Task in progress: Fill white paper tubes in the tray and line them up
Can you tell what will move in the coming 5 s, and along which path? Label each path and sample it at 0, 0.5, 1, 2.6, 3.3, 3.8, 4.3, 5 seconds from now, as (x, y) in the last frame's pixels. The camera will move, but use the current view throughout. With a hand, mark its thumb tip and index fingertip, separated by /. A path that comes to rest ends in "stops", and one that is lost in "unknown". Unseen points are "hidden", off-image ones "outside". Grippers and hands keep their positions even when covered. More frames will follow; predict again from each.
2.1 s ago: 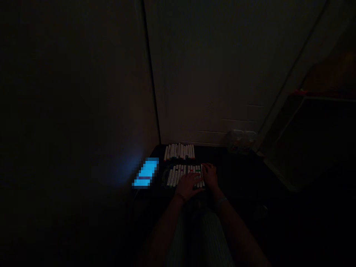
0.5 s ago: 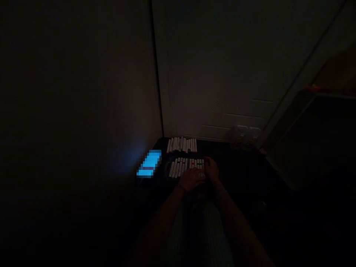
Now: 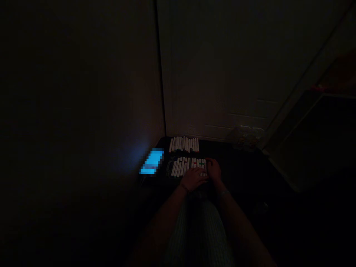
right hand: (210, 163)/(207, 159) (211, 162)/(207, 159) (211, 162)/(207, 160) (212, 162)/(208, 159) (215, 168)/(215, 164) (210, 180)/(211, 174) unknown

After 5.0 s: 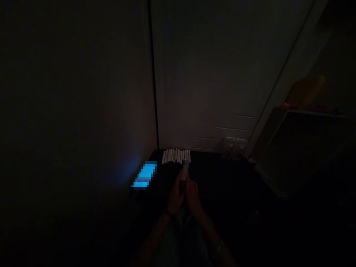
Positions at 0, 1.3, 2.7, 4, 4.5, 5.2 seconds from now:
clear folding case of white markers: (184, 175) (186, 178) (186, 179) (186, 177) (188, 172) (192, 172)
left hand: (187, 187)/(182, 173) (179, 173)/(179, 168) (179, 173)/(179, 170) (182, 174)/(179, 170) (184, 177)/(183, 171) (189, 185)/(185, 169)
right hand: (188, 187)/(184, 178) (196, 174)/(196, 170) (197, 173)/(195, 172) (198, 173)/(199, 169) (198, 172)/(195, 176) (202, 173)/(198, 174)

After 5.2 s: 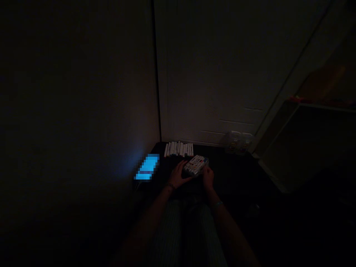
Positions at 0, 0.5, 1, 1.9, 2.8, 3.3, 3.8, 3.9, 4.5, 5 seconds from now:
clear folding case of white markers: (195, 165) (196, 168) (193, 172) (186, 164) (203, 156) (215, 150) stops
left hand: (191, 178)/(187, 162) (187, 170)/(187, 164) (186, 168)/(183, 162) (177, 162)/(175, 159) (187, 169)/(186, 163) (186, 170)/(187, 171) stops
right hand: (205, 167)/(201, 168) (209, 165)/(205, 166) (205, 166)/(201, 163) (196, 169)/(196, 165) (213, 160)/(208, 161) (224, 148)/(222, 152) (220, 150)/(225, 150) (219, 151)/(226, 150) (210, 156)/(211, 149) (223, 146)/(235, 147)

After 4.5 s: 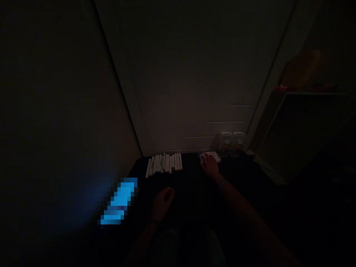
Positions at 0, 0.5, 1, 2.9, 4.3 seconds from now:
empty clear plastic box: (225, 143) (225, 143) hidden (183, 177) (184, 183)
left hand: (174, 192)/(175, 193) (175, 192)/(175, 194) (174, 193)/(176, 195) (184, 200)/(177, 184) (185, 204)/(179, 187)
right hand: (202, 164)/(203, 156) (215, 151)/(228, 149) unknown

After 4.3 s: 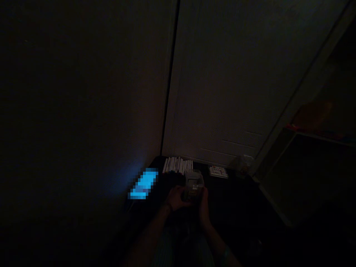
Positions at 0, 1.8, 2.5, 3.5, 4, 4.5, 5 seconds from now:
empty clear plastic box: (194, 186) (205, 166) stops
left hand: (190, 205)/(187, 190) (188, 196)/(189, 190) (187, 195)/(188, 190) (176, 186)/(175, 181) (174, 176)/(169, 168) (175, 172)/(171, 167) (176, 172)/(172, 166)
right hand: (205, 191)/(200, 185) (199, 168)/(211, 164) (200, 169)/(213, 166) (187, 174)/(190, 169) (187, 174)/(188, 170) stops

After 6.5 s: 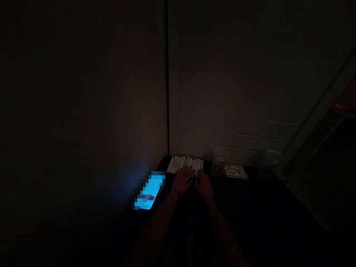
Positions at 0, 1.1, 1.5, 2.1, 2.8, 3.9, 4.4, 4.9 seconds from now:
empty clear plastic box: (219, 164) (219, 164) (219, 164) (219, 164) (219, 164) (218, 160) (218, 165) (219, 177)
white marker tube: (202, 165) (202, 165) (202, 165) (205, 169) (220, 188) (225, 186) (230, 188) (229, 191)
left hand: (192, 180)/(195, 170) (190, 179)/(186, 169) (190, 179)/(184, 169) (189, 178)/(186, 171) (208, 183)/(207, 175) (223, 164)/(213, 153) (222, 171)/(216, 162) (222, 186)/(217, 174)
right hand: (198, 180)/(200, 170) (203, 178)/(202, 173) (203, 178)/(202, 175) (202, 178)/(202, 178) (224, 207)/(220, 199) (226, 204)/(222, 193) (227, 204)/(224, 195) (227, 205)/(225, 199)

